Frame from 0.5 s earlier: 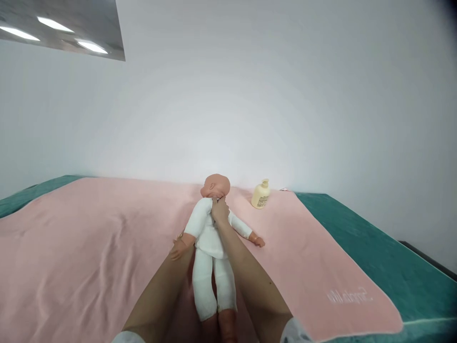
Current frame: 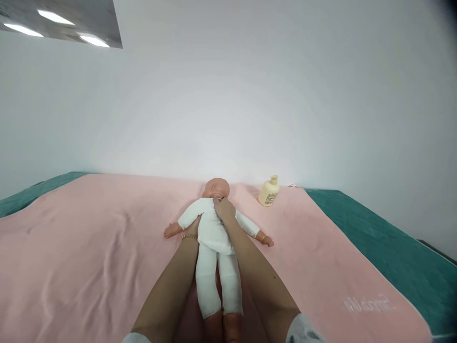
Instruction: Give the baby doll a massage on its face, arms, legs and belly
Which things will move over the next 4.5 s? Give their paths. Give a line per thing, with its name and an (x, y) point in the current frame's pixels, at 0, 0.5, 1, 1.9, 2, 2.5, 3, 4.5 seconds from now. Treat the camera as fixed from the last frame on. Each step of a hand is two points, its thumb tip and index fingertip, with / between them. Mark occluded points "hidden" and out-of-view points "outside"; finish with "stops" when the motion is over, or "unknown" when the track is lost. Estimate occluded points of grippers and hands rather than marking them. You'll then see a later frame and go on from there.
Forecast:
right hand: (216, 195)/(222, 197) (215, 237)/(209, 227) (238, 247)/(229, 245) (231, 239)/(221, 241) (233, 239)/(222, 239) (230, 238)/(222, 239) (229, 230)/(221, 233) (226, 212)/(222, 214)

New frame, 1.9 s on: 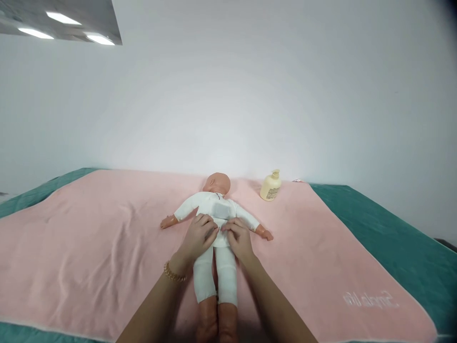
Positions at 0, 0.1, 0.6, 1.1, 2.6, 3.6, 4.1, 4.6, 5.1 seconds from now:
left hand: (216, 230)/(218, 235) (214, 230)/(217, 233) (213, 232)/(216, 232) (216, 231)/(218, 230) (220, 208)/(221, 209) (217, 207)/(218, 203) (210, 227)/(214, 236) (214, 232)/(217, 238) (215, 231)/(217, 234)
right hand: (230, 233)/(220, 235) (231, 233)/(221, 232) (229, 232)/(221, 232) (228, 224)/(220, 227) (226, 206)/(222, 209) (222, 206)/(217, 203) (232, 232)/(221, 232) (227, 235)/(217, 237) (226, 233)/(218, 233)

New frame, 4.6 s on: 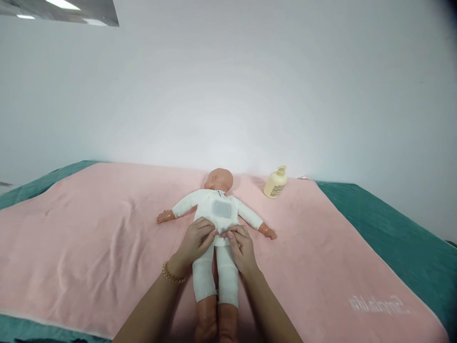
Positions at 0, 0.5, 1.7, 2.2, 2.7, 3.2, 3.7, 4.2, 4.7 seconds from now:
left hand: (216, 230)/(219, 236) (216, 228)/(219, 231) (219, 204)/(223, 206) (219, 204)/(220, 200) (218, 205)/(218, 198) (213, 204)/(220, 197) (212, 209)/(220, 203) (211, 232)/(215, 239) (207, 230)/(216, 232)
right hand: (230, 233)/(219, 235) (228, 230)/(220, 230) (226, 202)/(218, 206) (225, 202)/(218, 201) (222, 204)/(218, 200) (220, 205)/(218, 196) (226, 208)/(224, 198) (225, 234)/(217, 237) (227, 233)/(219, 229)

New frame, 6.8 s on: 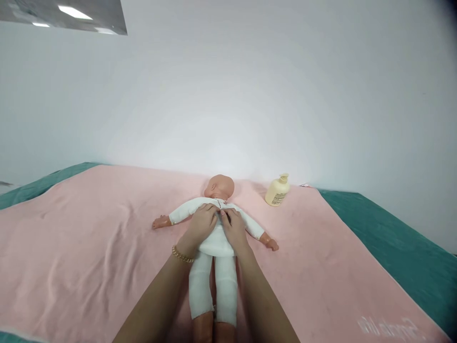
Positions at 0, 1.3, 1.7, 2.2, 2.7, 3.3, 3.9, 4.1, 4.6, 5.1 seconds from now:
left hand: (214, 215)/(221, 213) (214, 213)/(219, 207) (215, 213)/(219, 204) (211, 209)/(216, 206) (206, 232)/(210, 244) (209, 231)/(213, 242) (213, 231)/(216, 238) (214, 231)/(215, 239) (214, 230)/(218, 234) (214, 211)/(216, 219)
right hand: (223, 212)/(218, 213) (219, 213)/(217, 207) (219, 212)/(220, 204) (226, 212)/(223, 207) (228, 240)/(219, 246) (226, 241)/(218, 245) (223, 240)/(218, 238) (223, 240)/(218, 236) (223, 240)/(218, 232) (225, 210)/(218, 213)

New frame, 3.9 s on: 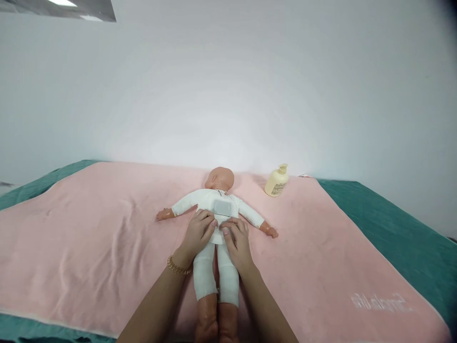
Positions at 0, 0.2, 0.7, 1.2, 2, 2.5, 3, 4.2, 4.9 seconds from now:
left hand: (214, 221)/(217, 228) (216, 221)/(217, 228) (215, 220)/(220, 224) (215, 202)/(217, 210) (218, 201)/(220, 200) (218, 202)/(220, 199) (216, 202)/(220, 199) (213, 225)/(211, 237) (214, 225)/(218, 229)
right hand: (225, 229)/(220, 228) (225, 229)/(220, 226) (224, 229)/(220, 222) (226, 201)/(219, 204) (224, 202)/(219, 199) (222, 203)/(219, 197) (223, 203)/(219, 198) (229, 229)/(221, 237) (228, 228)/(219, 228)

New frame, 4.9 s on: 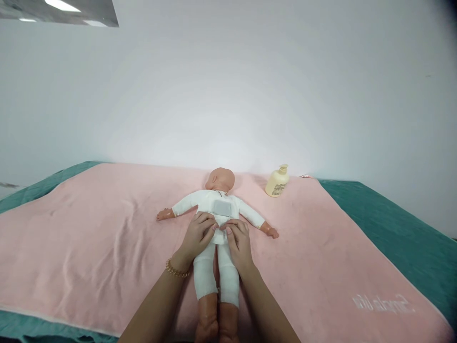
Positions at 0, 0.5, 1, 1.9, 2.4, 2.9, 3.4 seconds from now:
left hand: (214, 225)/(219, 229) (215, 224)/(219, 227) (216, 222)/(220, 223) (215, 197)/(219, 200) stops
right hand: (229, 227)/(220, 228) (227, 227)/(219, 226) (227, 225)/(219, 222) (224, 202)/(218, 200) (222, 203)/(217, 200) stops

